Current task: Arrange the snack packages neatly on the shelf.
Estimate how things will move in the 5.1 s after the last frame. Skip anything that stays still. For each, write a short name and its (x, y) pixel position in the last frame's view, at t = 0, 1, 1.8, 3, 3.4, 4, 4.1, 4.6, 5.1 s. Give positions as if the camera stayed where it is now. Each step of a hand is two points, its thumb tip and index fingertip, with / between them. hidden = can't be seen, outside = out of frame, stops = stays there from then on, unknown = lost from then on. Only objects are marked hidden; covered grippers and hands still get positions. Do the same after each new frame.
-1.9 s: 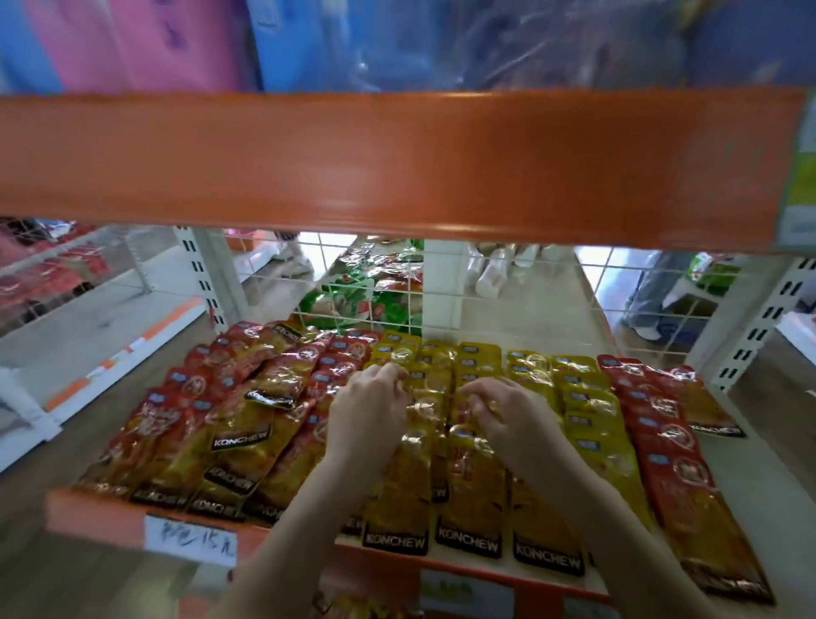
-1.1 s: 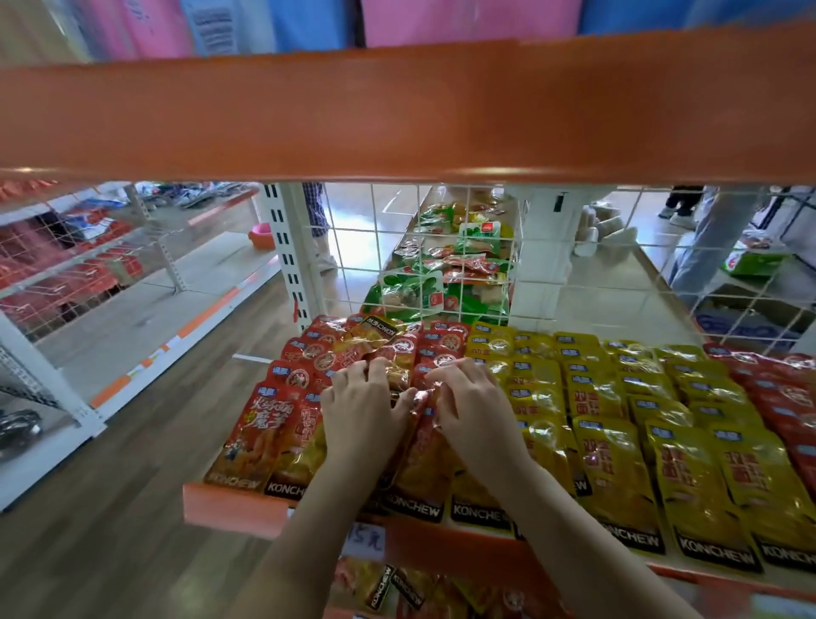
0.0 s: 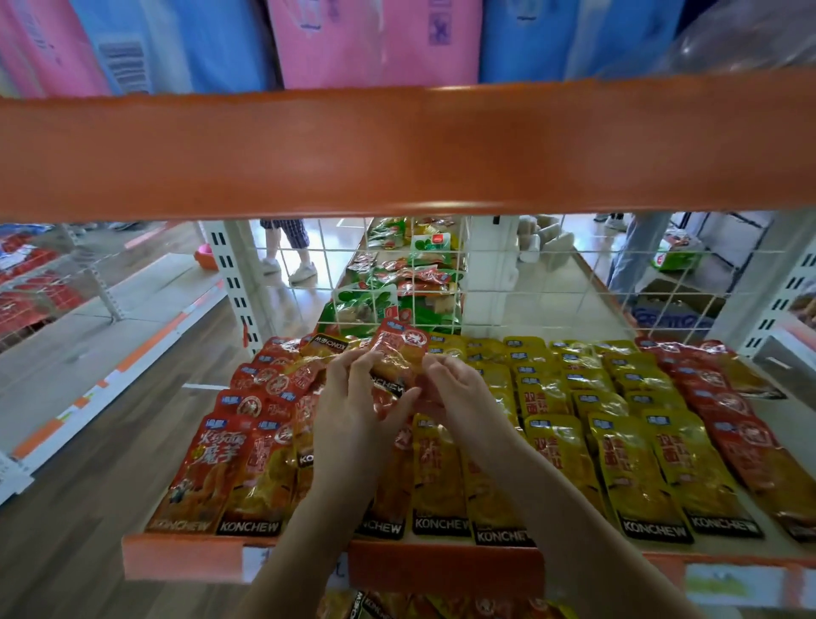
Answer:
red KONCHEW snack packet: (396, 357) (654, 371) (781, 375) (746, 385) (759, 387) (732, 382) (730, 382) (733, 379) (736, 379)
left hand: (417, 391)/(378, 356) (594, 374)/(589, 362) (718, 368)/(704, 361) (747, 383)/(731, 366) (719, 367)/(716, 349) (707, 368)/(702, 354) (709, 366)/(704, 354) (711, 367)/(704, 355) (683, 365)/(673, 356)
right hand: (421, 355)/(409, 364) (657, 366)/(659, 361) (780, 373)/(791, 361) (757, 392)/(762, 382) (777, 360)/(774, 358) (732, 365)/(726, 340) (731, 364)/(726, 339) (731, 376)/(723, 370) (723, 354)/(716, 344)

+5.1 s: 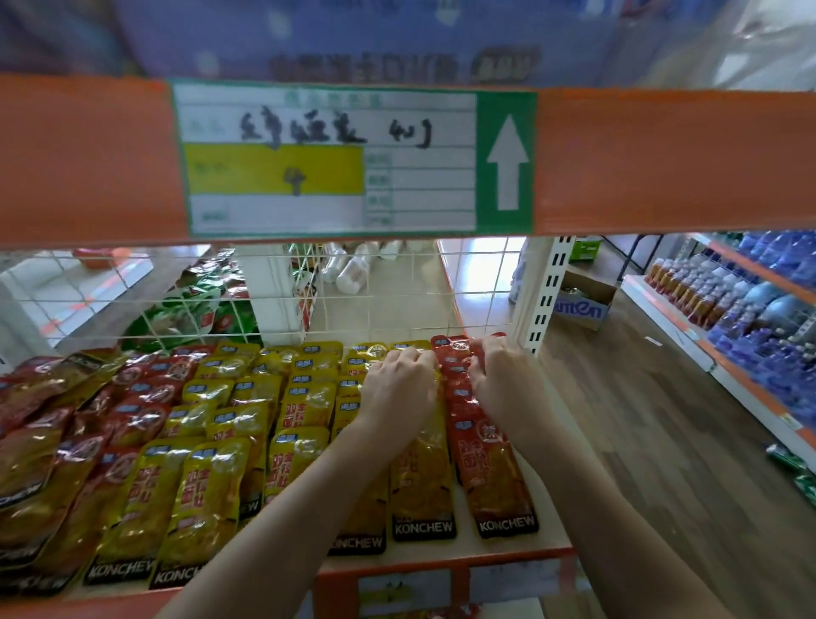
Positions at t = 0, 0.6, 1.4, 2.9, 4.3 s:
red KONCHEW snack packet: (25, 462) (25, 462) hidden (134, 406) (527, 396)
left hand: (433, 367)/(433, 357) (240, 385)/(249, 364) (87, 432)/(85, 407) (85, 430)/(103, 401) (426, 386)/(432, 377)
right hand: (471, 353)/(474, 343) (296, 385)/(302, 377) (86, 438)/(105, 418) (137, 407)/(176, 370) (532, 399)/(547, 385)

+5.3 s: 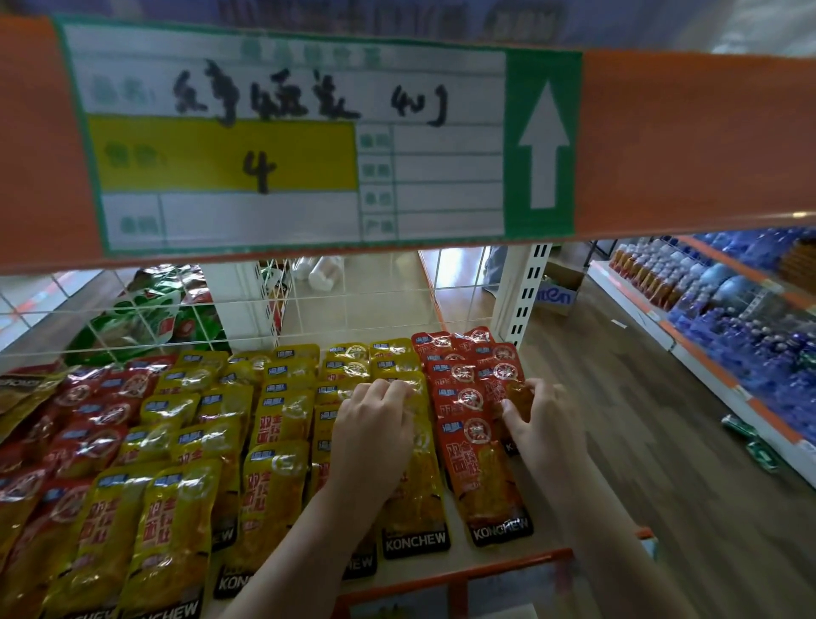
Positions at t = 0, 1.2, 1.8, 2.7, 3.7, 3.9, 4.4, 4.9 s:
left hand: (403, 406)/(409, 393) (385, 393)/(392, 382) (211, 446)/(214, 425) (188, 522)/(198, 441) (201, 396)/(210, 387) (220, 392)/(220, 388) (171, 490)/(196, 430) (170, 475)/(194, 430)
right hand: (501, 397)/(525, 376) (467, 354)/(474, 341) (259, 437)/(262, 418) (223, 460)/(227, 443) (248, 376)/(254, 362) (245, 373)/(252, 367) (206, 429)/(214, 405) (177, 500)/(222, 459)

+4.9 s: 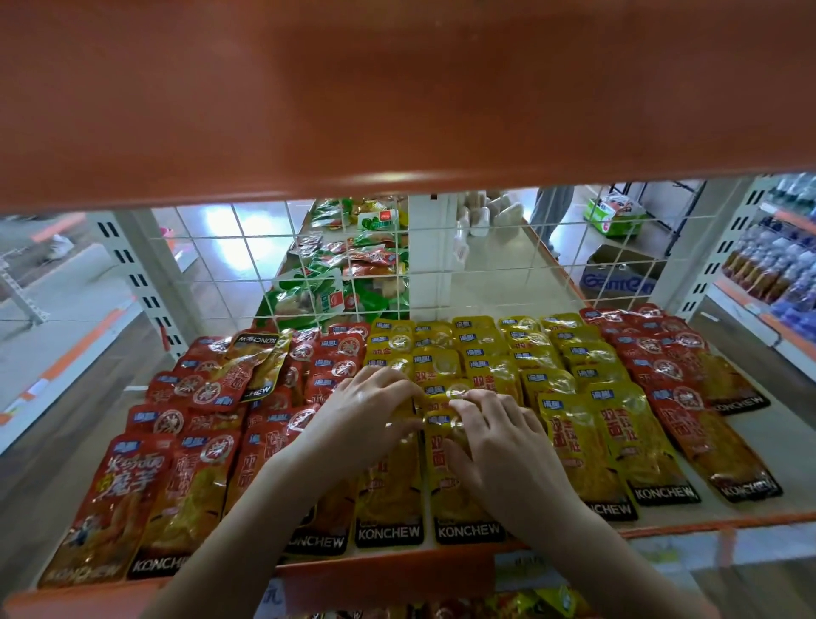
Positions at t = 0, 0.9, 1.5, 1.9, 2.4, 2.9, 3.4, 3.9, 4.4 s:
left hand: (426, 419)/(431, 383) (413, 441)/(410, 392) (484, 416)/(474, 380) (495, 417)/(469, 364) (491, 404)/(473, 360) (486, 387)/(471, 359) (485, 360)/(485, 355) (475, 346)/(479, 345) (507, 378)/(494, 366)
right hand: (444, 438)/(457, 410) (439, 427)/(461, 410) (499, 438)/(503, 377) (497, 466)/(491, 381) (502, 450)/(490, 375) (492, 379)/(483, 372) (507, 357)/(494, 359) (502, 348)/(490, 344) (503, 396)/(498, 372)

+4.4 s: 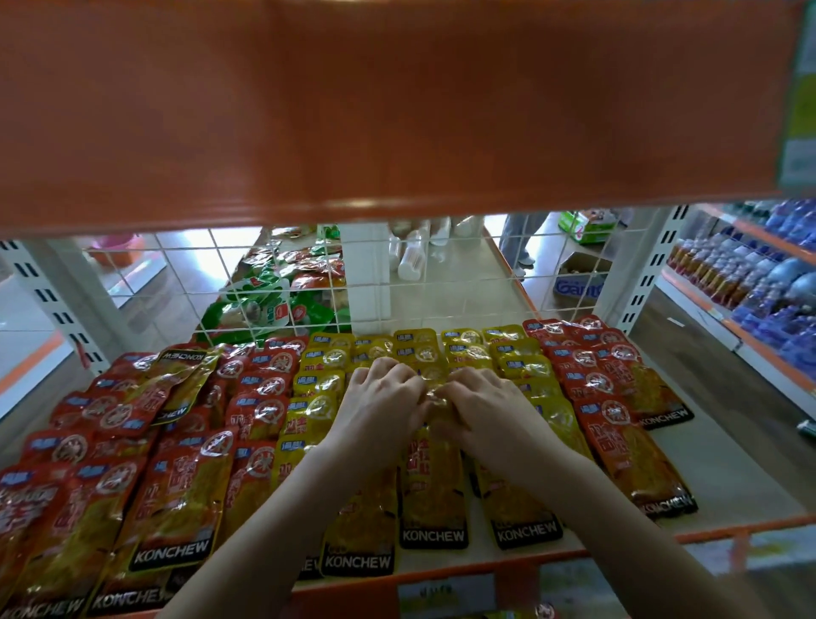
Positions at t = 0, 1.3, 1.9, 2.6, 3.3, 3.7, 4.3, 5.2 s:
red KONCHEW snack packet: (186, 498) (186, 498) (186, 498) (186, 498) (186, 498) (184, 501) (185, 451) (542, 402)
left hand: (434, 394)/(426, 381) (464, 394)/(460, 377) (459, 400)/(459, 388) (136, 436)/(144, 410) (140, 449)/(119, 429) (168, 439)/(173, 429) (154, 401)/(164, 410) (467, 375)/(475, 371)
right hand: (427, 414)/(428, 388) (498, 425)/(497, 401) (527, 417)/(519, 396) (236, 430)/(236, 404) (161, 503)/(213, 435) (161, 515)/(191, 417) (174, 431)/(198, 399) (545, 367)/(547, 368)

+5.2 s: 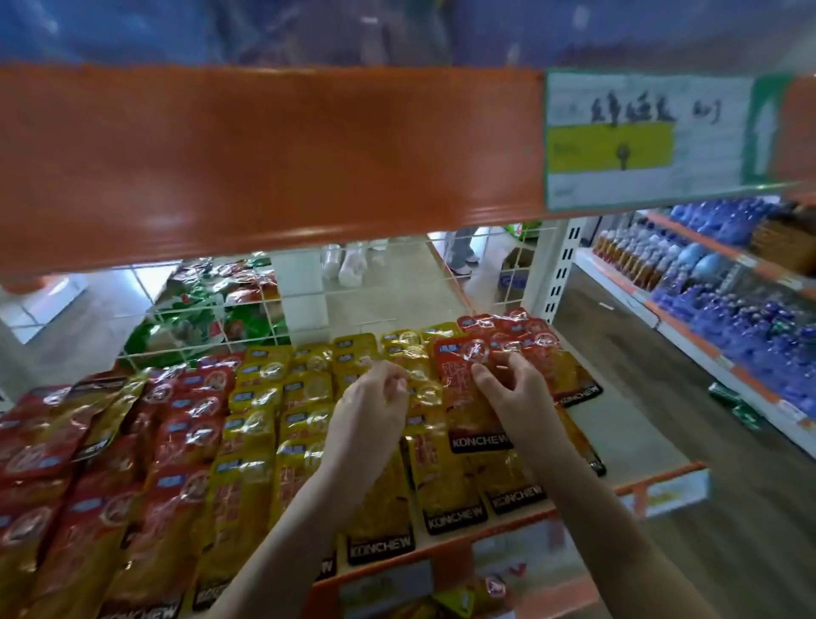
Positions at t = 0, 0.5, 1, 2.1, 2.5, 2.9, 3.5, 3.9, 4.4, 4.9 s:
red KONCHEW snack packet: (471, 393) (560, 385) (577, 385) (570, 394) (573, 393) (573, 393) (573, 393) (573, 393) hidden hidden
left hand: (401, 375)/(409, 371) (489, 369)/(493, 364) (528, 380)/(520, 370) (521, 388)/(518, 374) (505, 384)/(506, 373) (408, 390)/(412, 374) (164, 470)/(173, 449) (52, 507)/(56, 473) (45, 508)/(18, 481) (60, 523)/(10, 486)
right hand: (471, 360)/(474, 361) (556, 355)/(559, 343) (582, 361)/(583, 345) (579, 368)/(578, 356) (569, 355)/(560, 339) (441, 370)/(424, 358) (219, 429)/(198, 411) (129, 466)/(112, 448) (140, 478)/(145, 452) (106, 520)/(123, 491)

